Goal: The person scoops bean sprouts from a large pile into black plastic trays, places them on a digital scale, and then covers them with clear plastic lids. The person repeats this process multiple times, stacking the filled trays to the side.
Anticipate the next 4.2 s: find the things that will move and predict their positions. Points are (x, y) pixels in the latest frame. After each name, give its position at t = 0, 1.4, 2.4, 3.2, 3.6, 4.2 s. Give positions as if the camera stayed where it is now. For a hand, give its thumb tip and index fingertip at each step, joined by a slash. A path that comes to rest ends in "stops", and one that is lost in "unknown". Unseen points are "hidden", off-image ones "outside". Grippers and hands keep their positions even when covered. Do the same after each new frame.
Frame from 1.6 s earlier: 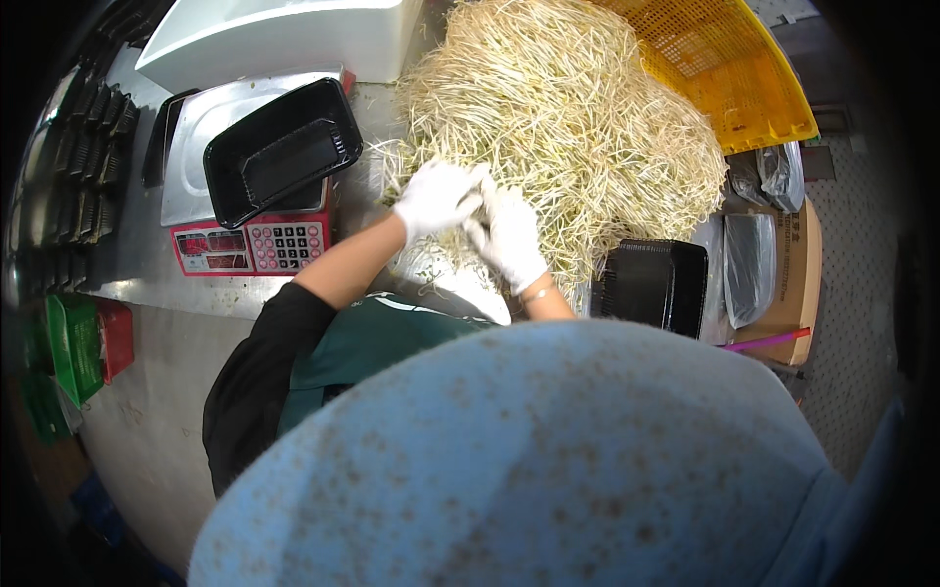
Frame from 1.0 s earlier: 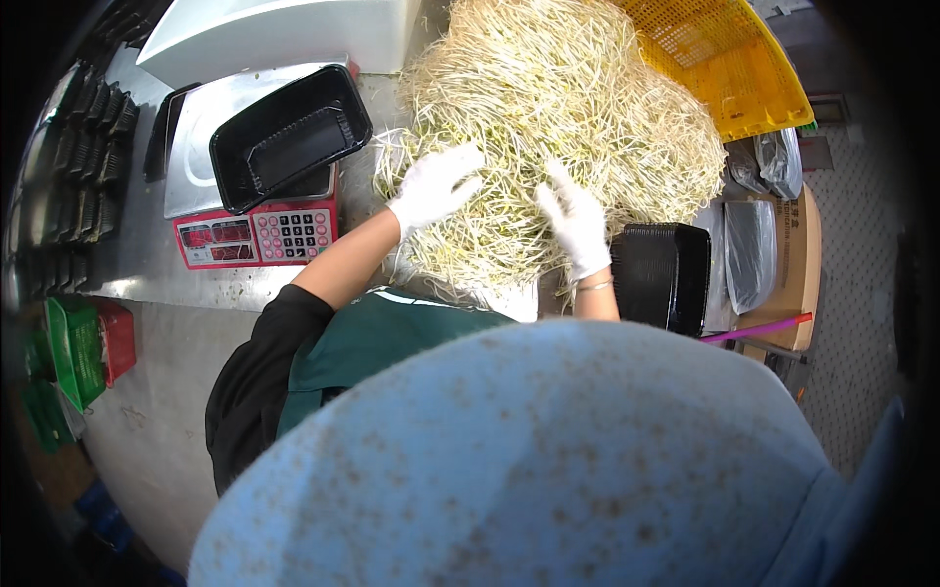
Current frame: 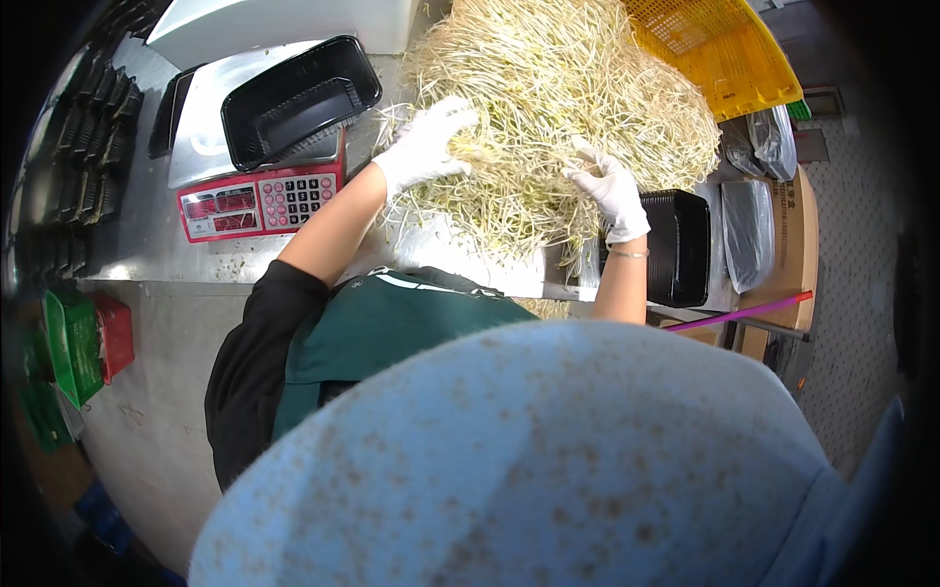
bunch of pale bean sprouts: (514, 158) (504, 173) (487, 148) (458, 190) (471, 164) (472, 195)
left hand: (469, 168)/(470, 117) (458, 171)/(436, 130) (496, 163)/(502, 118) (416, 164)/(414, 147) (471, 143)/(485, 124) (437, 178)/(468, 139)
right hand: (566, 171)/(573, 145) (548, 208)/(607, 180) (478, 177)/(505, 130) (539, 204)/(586, 176) (472, 162)/(501, 123) (483, 219)/(515, 152)

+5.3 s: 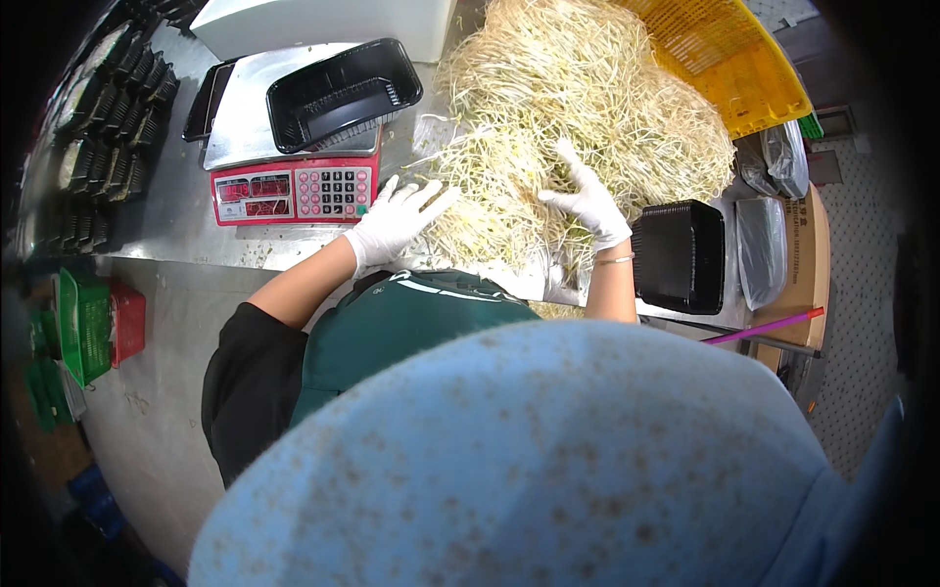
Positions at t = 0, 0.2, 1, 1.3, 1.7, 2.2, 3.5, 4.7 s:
black plastic tray: (344, 95) (344, 95) (344, 95) (344, 95) (344, 95) (429, 81) (325, 101) (321, 107)
bunch of pale bean sprouts: (485, 205) (477, 198) (508, 186) (497, 208) (484, 180) (540, 154) (346, 106) (325, 109)
left hand: (409, 243)/(453, 192) (456, 220)/(490, 164) (456, 193)/(472, 153) (425, 218)/(448, 174) (444, 227)/(452, 222) (394, 97)/(398, 43) (343, 108)/(351, 66) (543, 135)/(548, 99)
right hand: (540, 198)/(561, 142) (453, 229)/(482, 153) (585, 187)/(588, 161) (542, 216)/(558, 163) (470, 186)/(511, 148) (539, 160)/(560, 93) (602, 156)/(620, 136) (595, 178)/(596, 167)

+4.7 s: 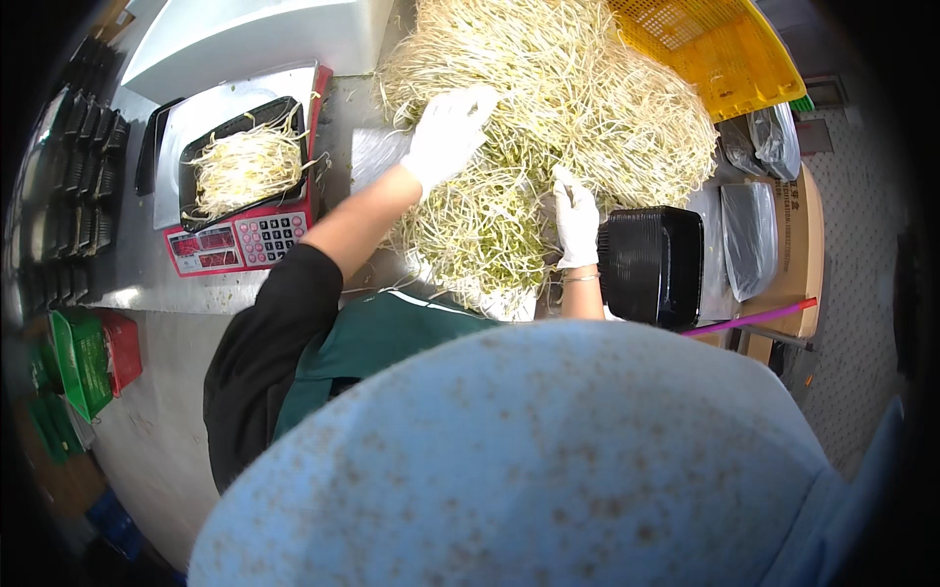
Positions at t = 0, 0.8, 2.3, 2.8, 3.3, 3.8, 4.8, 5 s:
bunch of pale bean sprouts: hidden hidden (491, 190) (489, 223) (456, 232) (474, 231) (464, 237) (462, 232)
left hand: (494, 143)/(497, 101) (488, 70)/(527, 45) (454, 171)/(446, 142) (461, 219)/(486, 198) (419, 272)/(424, 225) (462, 242)/(471, 205) (437, 267)/(448, 206) (444, 233)/(473, 197)
right hand: (556, 183)/(558, 169) (467, 180)/(482, 160) (529, 184)/(531, 180) (517, 195)/(518, 173) (451, 132)/(466, 136) (477, 250)/(482, 218) (462, 256)/(475, 209) (447, 260)/(469, 222)

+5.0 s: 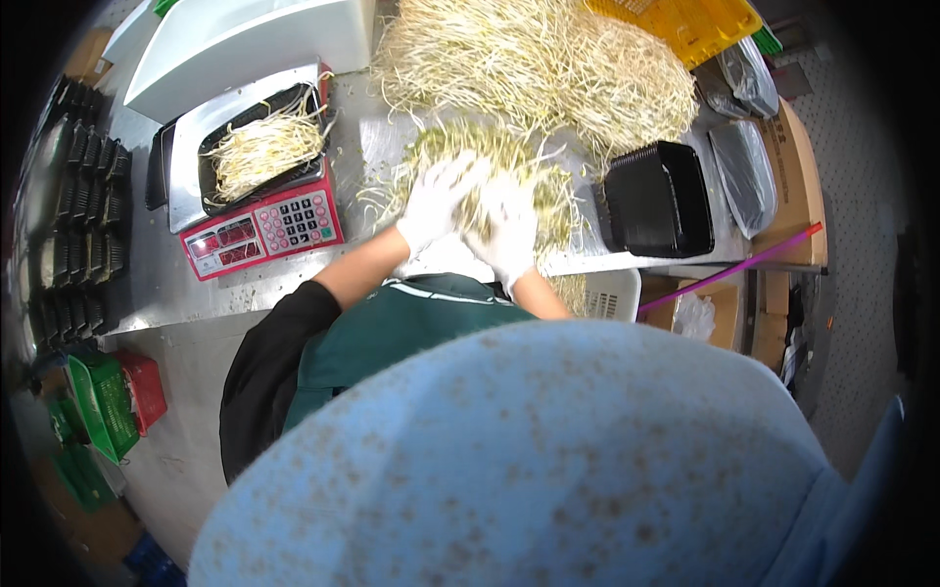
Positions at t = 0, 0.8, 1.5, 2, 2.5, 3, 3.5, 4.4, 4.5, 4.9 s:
bunch of pale bean sprouts: (479, 198) (483, 183) (491, 180) (483, 194) (491, 169) (485, 179) (497, 166) (489, 168) (500, 171) (479, 194)
left hand: (461, 203)/(484, 163) (459, 221)/(451, 154) (455, 131)/(435, 116) (443, 202)/(452, 160) (444, 156)/(468, 127) (459, 186)/(458, 137) (432, 188)/(452, 160) (460, 161)/(469, 111) (423, 173)/(444, 139) (418, 226)/(431, 162)
right hand: (468, 227)/(484, 186) (482, 224)/(535, 174) (529, 139)/(553, 131) (507, 167)/(529, 133) (524, 178)/(528, 135) (507, 212)/(530, 166) (554, 153)/(550, 135) (530, 182)/(528, 137) (560, 177)/(549, 150) (514, 197)/(526, 142)

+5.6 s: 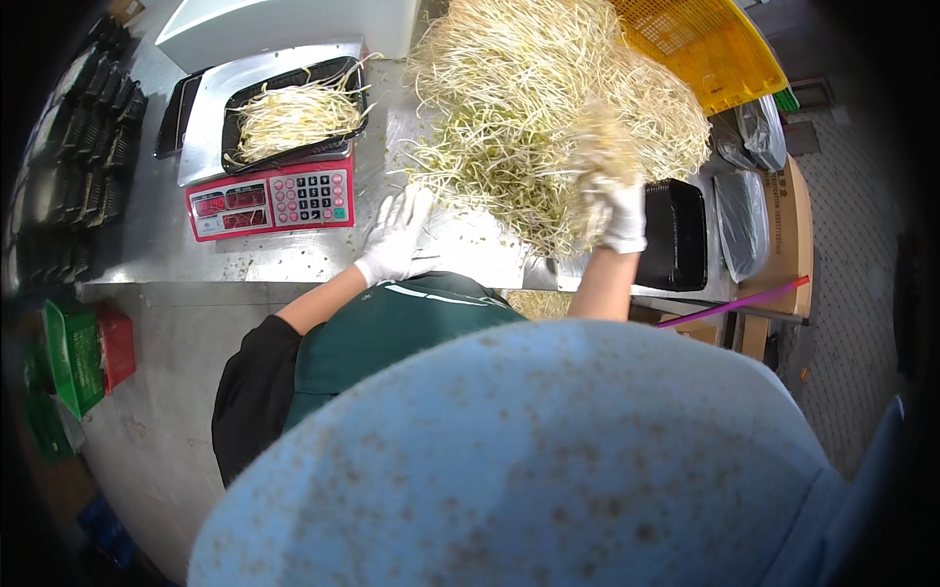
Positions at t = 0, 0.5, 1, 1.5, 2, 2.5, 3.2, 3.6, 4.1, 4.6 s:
black plastic tray: hidden (686, 232) (692, 244) (734, 275) (706, 268) stops
bunch of pale bean sprouts: (602, 164) (727, 226) (692, 232) (751, 266) (694, 298) stops
small heap of greenish bean sprouts: (496, 169) (496, 169) (496, 169) (496, 169) (501, 177) (485, 197) (486, 214) (493, 214) (487, 215) (497, 210)
left hand: (436, 260)/(425, 192) (464, 260)/(464, 195) (461, 259)/(467, 200) (425, 247)/(402, 182) (452, 144)/(417, 106) (472, 170)/(469, 144) (509, 178)/(515, 172) (504, 176)/(497, 157) (538, 184)/(533, 165) (531, 193)/(536, 178)
right hand: (596, 179)/(600, 140) (722, 226)/(728, 206) (665, 251)/(663, 246) (727, 287)/(735, 286) (717, 299)/(729, 292) (520, 194)/(540, 160) (504, 140)/(503, 138) (553, 144)/(574, 154) (541, 149)/(561, 158) (551, 184)/(557, 175)

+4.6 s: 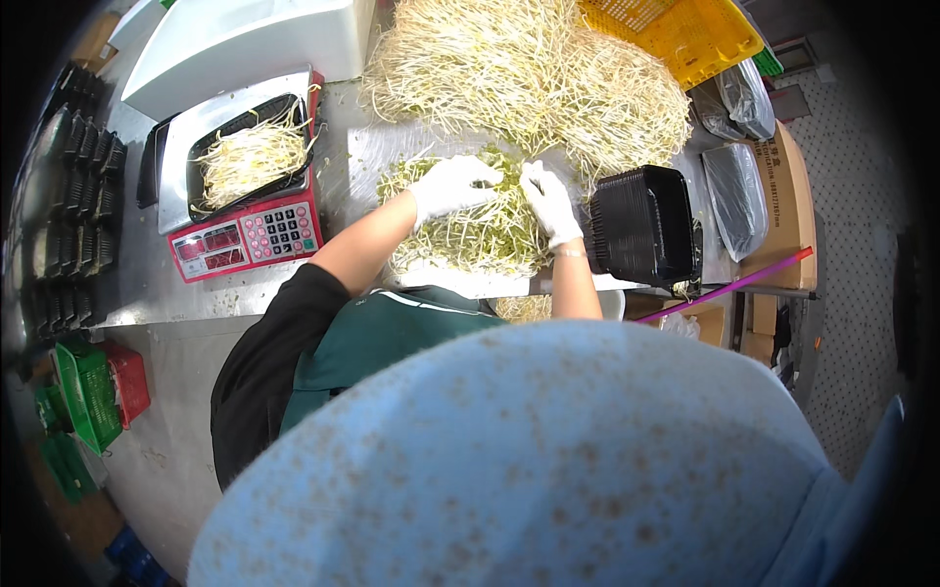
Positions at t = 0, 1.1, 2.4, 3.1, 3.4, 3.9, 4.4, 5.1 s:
small heap of greenish bean sprouts: (470, 217) (460, 215) (463, 193) (445, 211) (465, 213) (452, 218) (445, 216) (460, 209)
left hand: (493, 198)/(498, 181) (424, 255)/(435, 216) (459, 186)/(457, 145) (414, 197)/(412, 162) (479, 184)/(474, 181) (451, 186)/(450, 162) (433, 237)/(430, 188) (441, 204)/(460, 171)
right hand: (518, 182)/(525, 172) (518, 250)/(536, 214) (490, 191)/(501, 158) (477, 184)/(480, 176) (536, 136)/(545, 152) (468, 148)/(494, 149) (446, 141)/(472, 140) (492, 201)/(482, 175)

